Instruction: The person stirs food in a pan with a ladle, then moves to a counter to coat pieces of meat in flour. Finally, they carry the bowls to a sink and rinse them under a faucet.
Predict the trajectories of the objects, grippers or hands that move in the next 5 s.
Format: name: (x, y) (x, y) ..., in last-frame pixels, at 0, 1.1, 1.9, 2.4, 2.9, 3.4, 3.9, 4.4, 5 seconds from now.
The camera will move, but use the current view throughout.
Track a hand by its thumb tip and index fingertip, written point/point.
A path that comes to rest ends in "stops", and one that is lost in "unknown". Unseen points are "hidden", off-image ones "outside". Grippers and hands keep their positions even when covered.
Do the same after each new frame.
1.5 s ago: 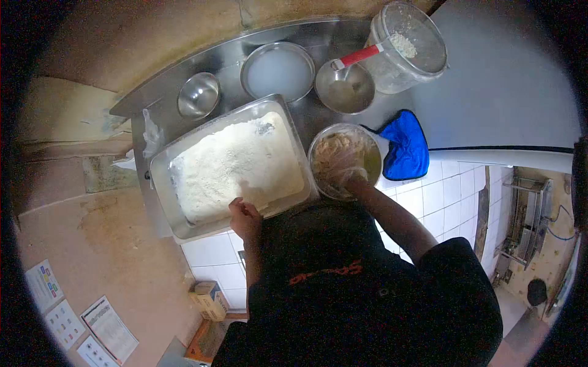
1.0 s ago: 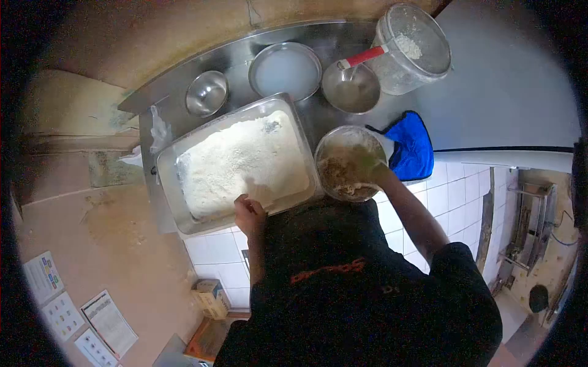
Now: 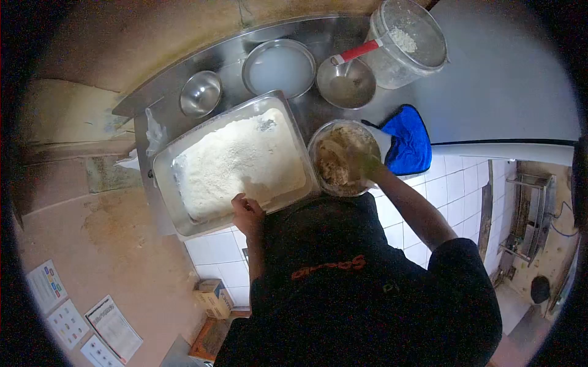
battered meat pieces: (341, 161) (340, 153) (348, 156) (348, 154) (348, 152) (349, 152) (348, 157) (352, 159) (340, 146)
left hand: (249, 197)/(243, 193) (250, 197)/(243, 193) (248, 196)/(243, 192) (248, 197)/(243, 193) (249, 197)/(243, 192) (249, 197)/(243, 193) (303, 149)/(301, 137) (337, 134)/(334, 129) (308, 140)/(307, 136)
right hand: (341, 164)/(340, 147) (328, 165)/(328, 147) (350, 161)/(345, 144) (360, 152)/(356, 143) (357, 150)/(347, 146) (352, 154)/(354, 144) (351, 158)/(348, 147) (346, 168)/(341, 153) (325, 176)/(322, 148)

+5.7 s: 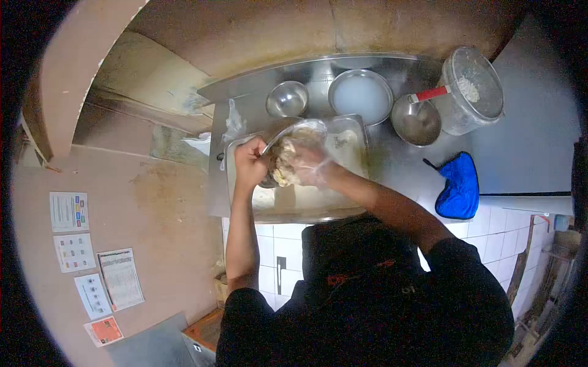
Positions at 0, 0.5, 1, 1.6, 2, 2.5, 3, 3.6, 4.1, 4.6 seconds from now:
large batter-coated steel mixing bowl: (294, 152) (280, 163) (261, 163) (238, 158) (228, 175) (249, 184) (217, 189) (375, 190) (419, 197) (420, 199)
battered meat pieces: (287, 162) (293, 179) (287, 185) (292, 189) (300, 176) (305, 179) (310, 182) stops
left hand: (261, 154)/(261, 154) (249, 166)/(248, 165) (228, 167)/(226, 167) (201, 170)/(202, 171) (198, 193)/(200, 193) (227, 194)/(224, 188) (201, 219)/(195, 221) (338, 200)/(337, 191) (398, 221)/(389, 215) (425, 281)/(424, 280)
right hand: (293, 170)/(287, 152) (291, 191)/(291, 180) (281, 194)/(283, 185) (282, 184)/(274, 175) (304, 128)/(283, 149) (273, 138)/(255, 158) (302, 134)/(296, 133) (458, 245)/(443, 256) (461, 272)/(456, 271) (434, 281)/(434, 275)

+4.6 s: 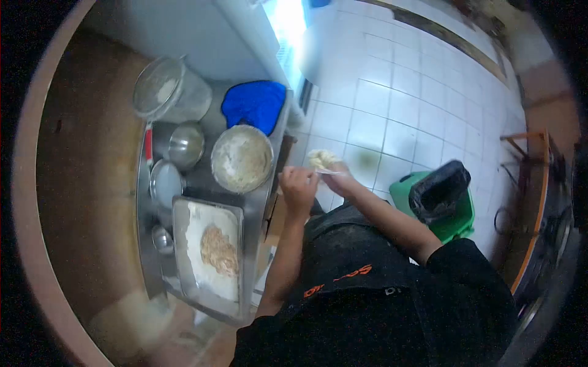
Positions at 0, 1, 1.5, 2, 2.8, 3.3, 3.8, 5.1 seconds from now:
large batter-coated steel mixing bowl: (242, 159) (242, 159) (242, 159) (242, 159) (258, 144) (254, 132) (323, 99) (478, 26)
medium steel bowl: (185, 146) (185, 146) (185, 146) (185, 146) (225, 146) (253, 147) (321, 108) (476, 21)
small steel bowl: (163, 239) (163, 239) (163, 239) (163, 239) (163, 239) (171, 237) (160, 255) (473, 22)
left hand: (314, 170)/(312, 171) (379, 215)/(380, 211) (315, 236)/(313, 230) (176, 227)/(169, 222) (217, 166)/(225, 166) (169, 250)/(169, 253) (170, 266)/(170, 267) (466, 11)/(462, 12)
right hand: (320, 156)/(314, 154) (461, 216)/(465, 207) (440, 187)/(436, 180) (281, 163)/(283, 158) (271, 162)/(270, 155) (273, 157)/(271, 148) (346, 118)/(337, 118) (482, 38)/(482, 37)

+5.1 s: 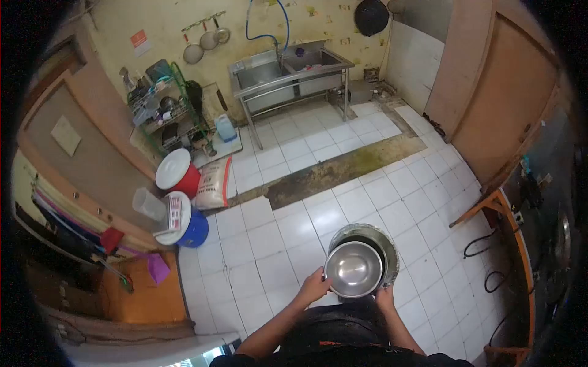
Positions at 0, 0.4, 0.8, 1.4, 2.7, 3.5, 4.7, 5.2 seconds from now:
large batter-coated steel mixing bowl: (365, 258) (337, 172) (315, 120) (294, 82) (277, 86) (271, 71) stops
medium steel bowl: (357, 261) (334, 163) (311, 108) (283, 55) hidden hidden hidden hidden
small steel bowl: (353, 270) (331, 171) (311, 108) (286, 61) hidden hidden hidden hidden
left hand: (332, 278)/(328, 275) (317, 176)/(313, 176) (300, 109)/(298, 110) (277, 60)/(275, 59) (260, 78)/(259, 79) (271, 61)/(270, 61) (282, 54)/(282, 55) (283, 55)/(284, 56)
right hand: (375, 281)/(376, 271) (353, 176)/(355, 167) (329, 113)/(330, 108) (302, 71)/(303, 73) (279, 77)/(279, 80) (281, 61)/(280, 62) (283, 51)/(278, 50) (284, 53)/(278, 54)

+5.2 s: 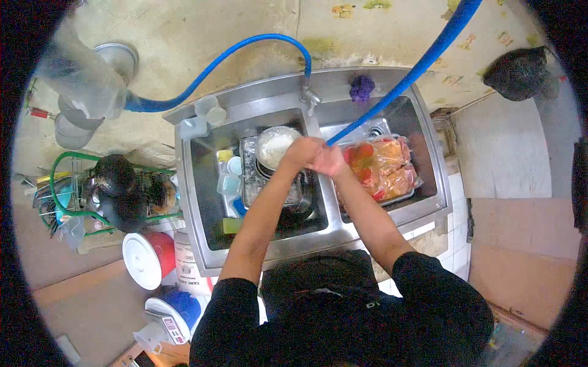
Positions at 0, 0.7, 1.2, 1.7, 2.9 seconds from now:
large batter-coated steel mixing bowl: (278, 148) (278, 148) (281, 148) (285, 167) (276, 170)
left hand: (319, 146)/(320, 144) (292, 194)/(292, 196) (292, 173)/(290, 164) (298, 188)/(297, 187) (296, 183)/(296, 174)
right hand: (324, 136)/(305, 136) (326, 158)/(324, 161) (356, 188)/(348, 186) (348, 180)/(340, 179) (300, 143)/(293, 137)

